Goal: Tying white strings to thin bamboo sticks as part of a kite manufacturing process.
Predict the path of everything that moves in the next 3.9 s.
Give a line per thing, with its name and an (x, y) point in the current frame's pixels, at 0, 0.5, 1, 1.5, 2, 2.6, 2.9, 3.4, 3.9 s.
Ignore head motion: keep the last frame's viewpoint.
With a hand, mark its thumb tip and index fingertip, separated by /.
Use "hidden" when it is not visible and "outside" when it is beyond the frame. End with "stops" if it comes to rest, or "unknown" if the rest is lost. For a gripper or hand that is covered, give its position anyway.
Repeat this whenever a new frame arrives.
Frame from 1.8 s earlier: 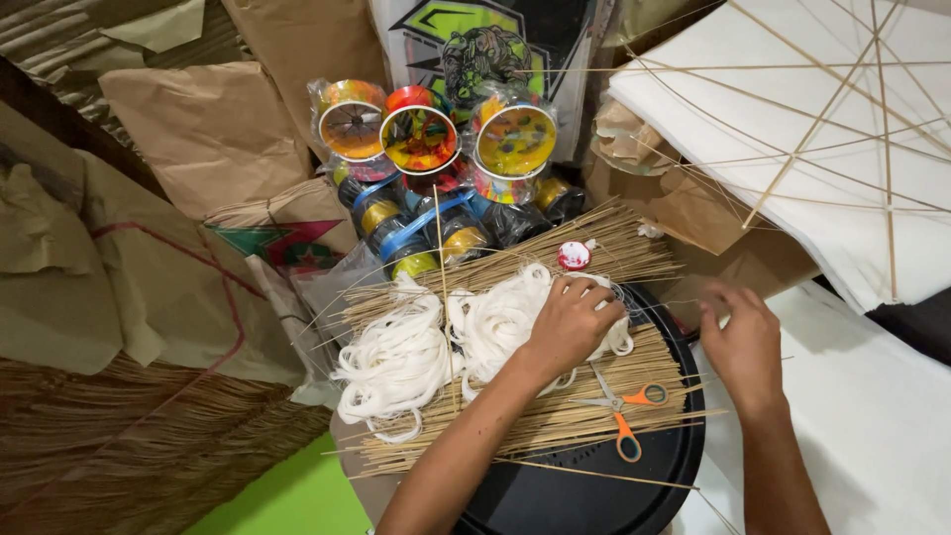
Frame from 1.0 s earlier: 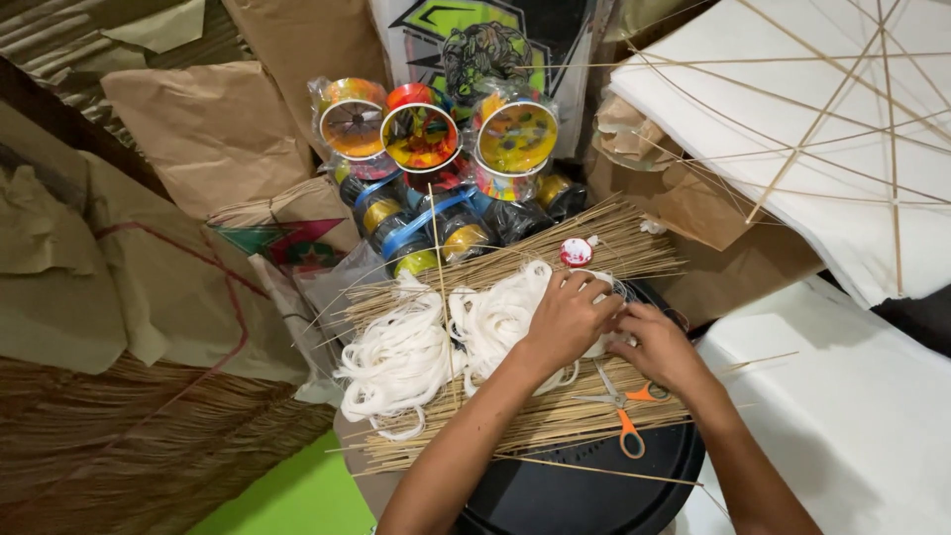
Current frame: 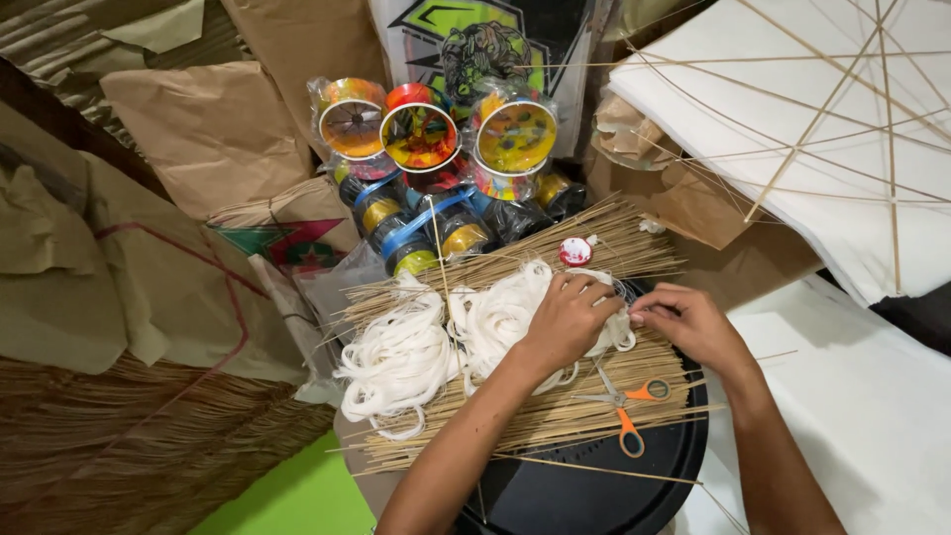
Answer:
bamboo kite frame: (452, 345) (430, 345) stops
thin white string: (629, 312) (627, 307) (626, 304) (648, 264) (631, 273) (634, 281) (638, 285) (632, 279) (628, 286)
left hand: (609, 308)/(617, 306) (608, 311)/(617, 313) (593, 300)/(599, 294) (606, 265)/(611, 269) (601, 272)/(614, 278) (600, 275)/(619, 275) (579, 287)/(622, 278) (602, 283)/(621, 284) (600, 284)/(620, 287)
right hand: (634, 320)/(628, 314) (631, 314)/(628, 309) (633, 318)/(630, 311) (661, 263)/(662, 257) (638, 274)/(633, 267) (648, 302)/(636, 287) (655, 298)/(651, 305) (641, 282)/(637, 271) (632, 291)/(624, 286)

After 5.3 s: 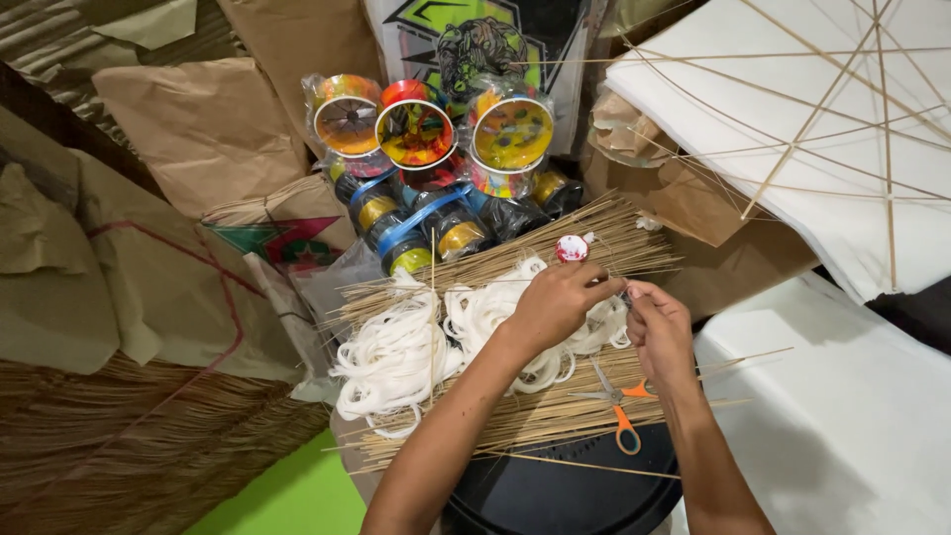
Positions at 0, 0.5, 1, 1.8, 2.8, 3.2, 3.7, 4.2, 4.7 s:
thin white string: (626, 290) (628, 297) (629, 298) (623, 307) (617, 330) (610, 339) (619, 293) (618, 301) (621, 311)
left hand: (599, 286)/(616, 286) (602, 295)/(619, 295) (606, 302)/(623, 297) (602, 300)/(621, 298) (598, 296)/(617, 295) (582, 302)/(613, 295) (594, 301)/(615, 298) (592, 297)/(613, 295) (604, 308)/(613, 304)
right hand: (632, 292)/(622, 283) (632, 298)/(622, 289) (632, 303)/(626, 292) (625, 316)/(621, 307) (622, 343)/(614, 334) (613, 355)/(607, 350) (618, 309)/(625, 282) (620, 317)/(617, 303) (631, 319)/(621, 317)

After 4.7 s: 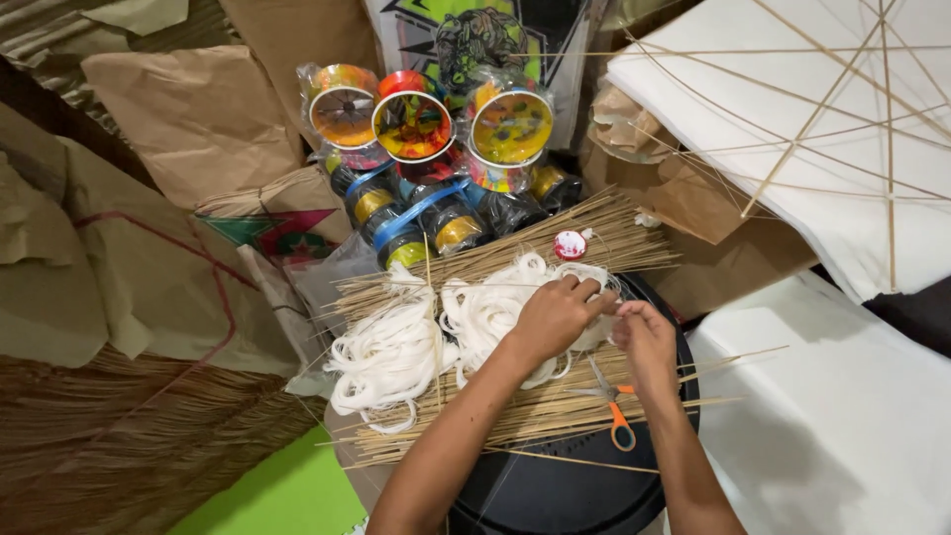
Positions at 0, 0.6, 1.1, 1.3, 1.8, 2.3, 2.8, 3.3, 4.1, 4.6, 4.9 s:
right hand: (627, 316)/(617, 314) (624, 309)/(618, 301) (626, 304)/(618, 296) (625, 303)/(619, 296) (621, 308)/(616, 300) (620, 312)/(614, 303) (619, 314)/(613, 306) (620, 317)/(614, 307) (614, 321)/(608, 313) (615, 327)/(629, 295) (611, 314)/(609, 288)

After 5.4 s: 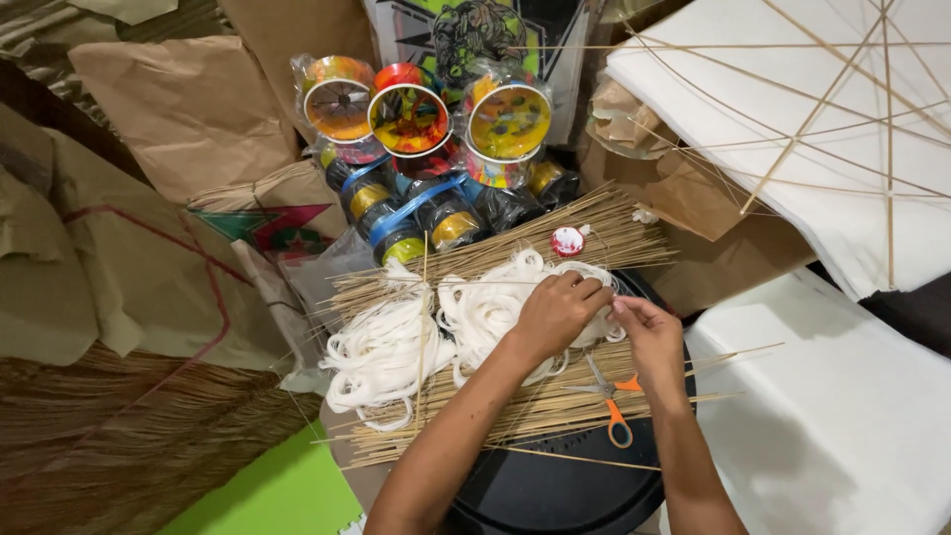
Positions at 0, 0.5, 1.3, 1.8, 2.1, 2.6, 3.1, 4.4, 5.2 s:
thin white string: (614, 299) (616, 287) (613, 292) (614, 291) (613, 295) (612, 301) (610, 314) (600, 338) (605, 308)
left hand: (601, 299)/(605, 296) (601, 293)/(606, 288) (600, 290)/(606, 287) (599, 291)/(607, 289) (598, 292)/(606, 289) (602, 297)/(605, 295) (602, 309)/(602, 308) (588, 319)/(595, 315) (590, 315)/(596, 315)
right hand: (614, 306)/(611, 298) (619, 290)/(616, 286) (616, 302)/(610, 289) (616, 310)/(612, 288) (613, 319)/(610, 291) (617, 313)/(610, 298) (610, 328)/(607, 316) (611, 351)/(598, 343) (603, 325)/(609, 303)

